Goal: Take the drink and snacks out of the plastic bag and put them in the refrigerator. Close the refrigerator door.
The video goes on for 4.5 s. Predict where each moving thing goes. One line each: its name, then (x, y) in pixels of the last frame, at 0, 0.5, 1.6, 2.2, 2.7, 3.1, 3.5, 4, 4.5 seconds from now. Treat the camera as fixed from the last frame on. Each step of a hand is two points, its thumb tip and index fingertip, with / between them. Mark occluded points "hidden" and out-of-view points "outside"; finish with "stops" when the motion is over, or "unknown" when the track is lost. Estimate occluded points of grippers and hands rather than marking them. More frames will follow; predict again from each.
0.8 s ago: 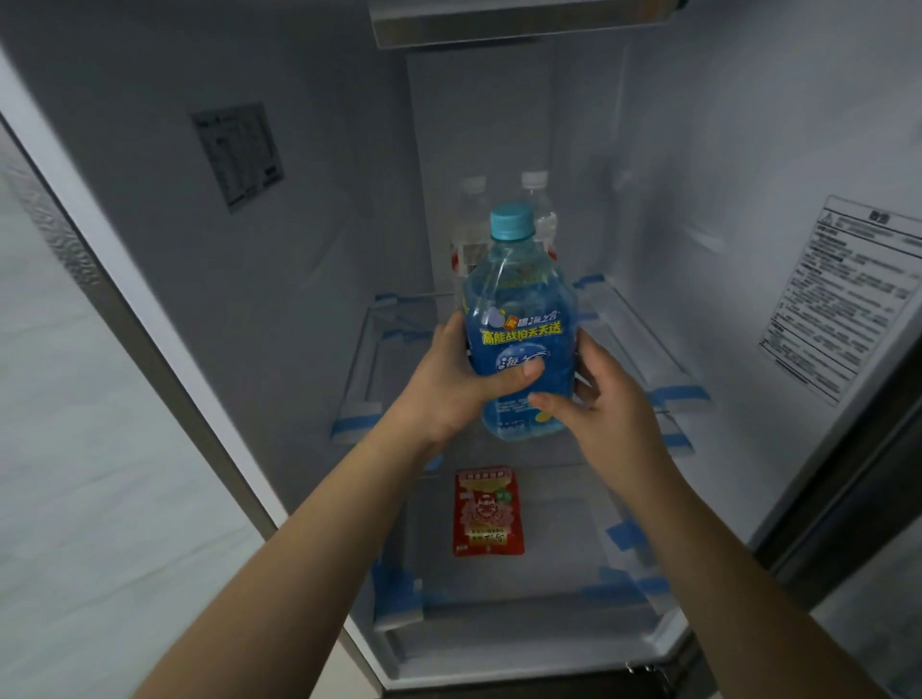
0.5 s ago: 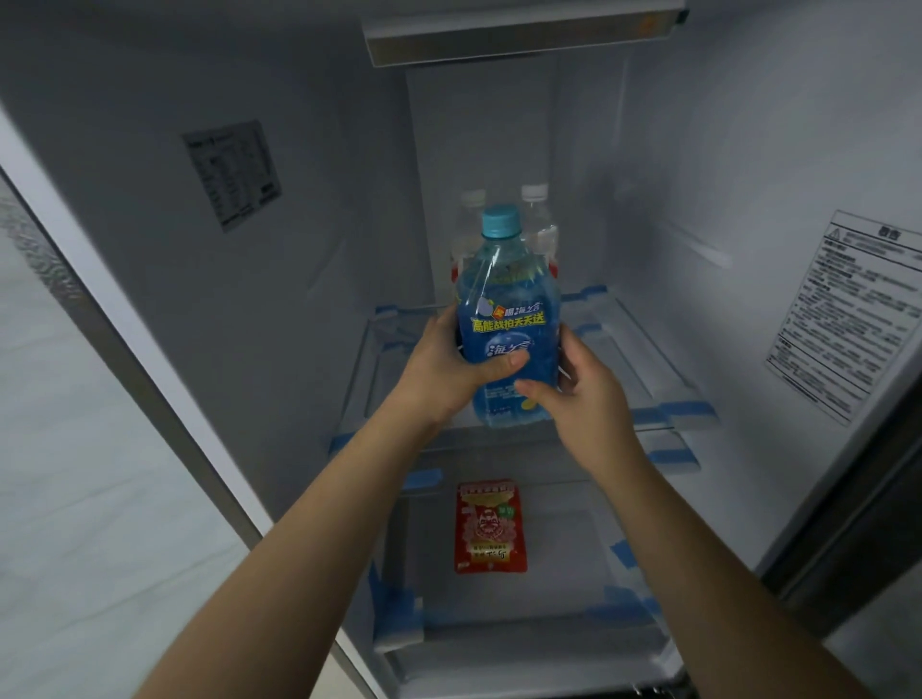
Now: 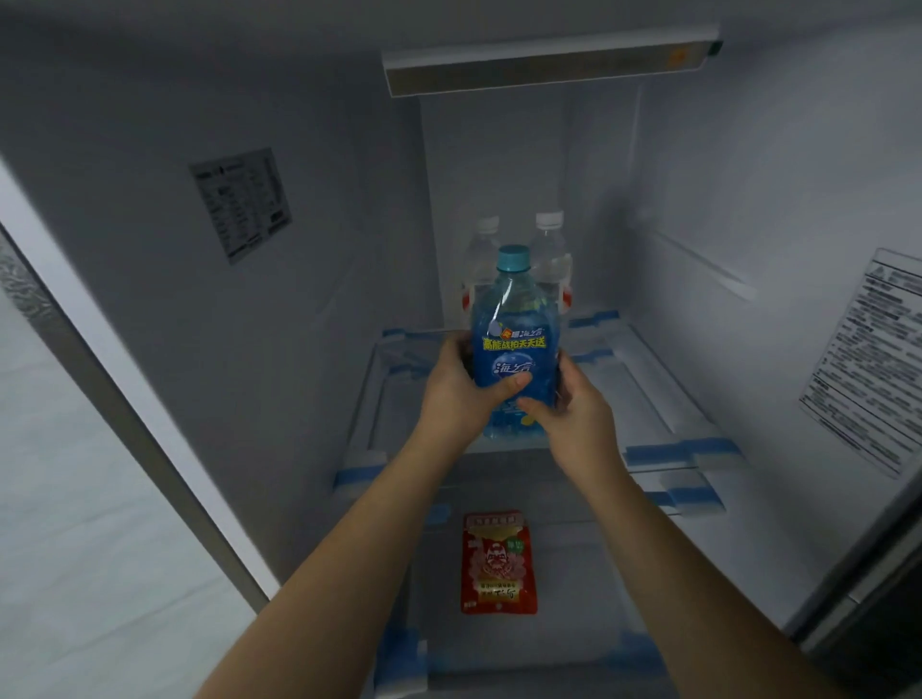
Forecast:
left hand: (525, 378)/(482, 342) (520, 369)/(478, 333) (510, 541)/(501, 473) outside/(699, 602) outside outside outside outside outside
right hand: (517, 398)/(539, 344) (512, 385)/(535, 335) (579, 571)/(597, 510) outside outside unknown

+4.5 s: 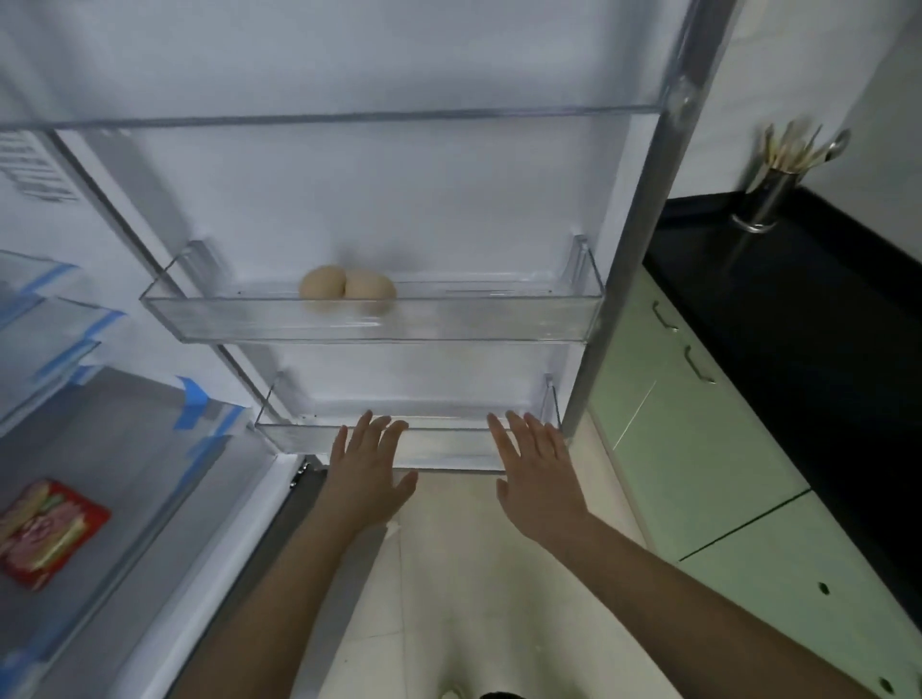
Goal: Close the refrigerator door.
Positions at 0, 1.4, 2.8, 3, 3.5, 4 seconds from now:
gray refrigerator door: (396, 209) (369, 365) outside outside outside outside
left hand: (414, 471)/(402, 421) outside/(387, 659) outside outside outside outside
right hand: (503, 490)/(498, 422) (505, 690)/(515, 589) outside outside outside outside

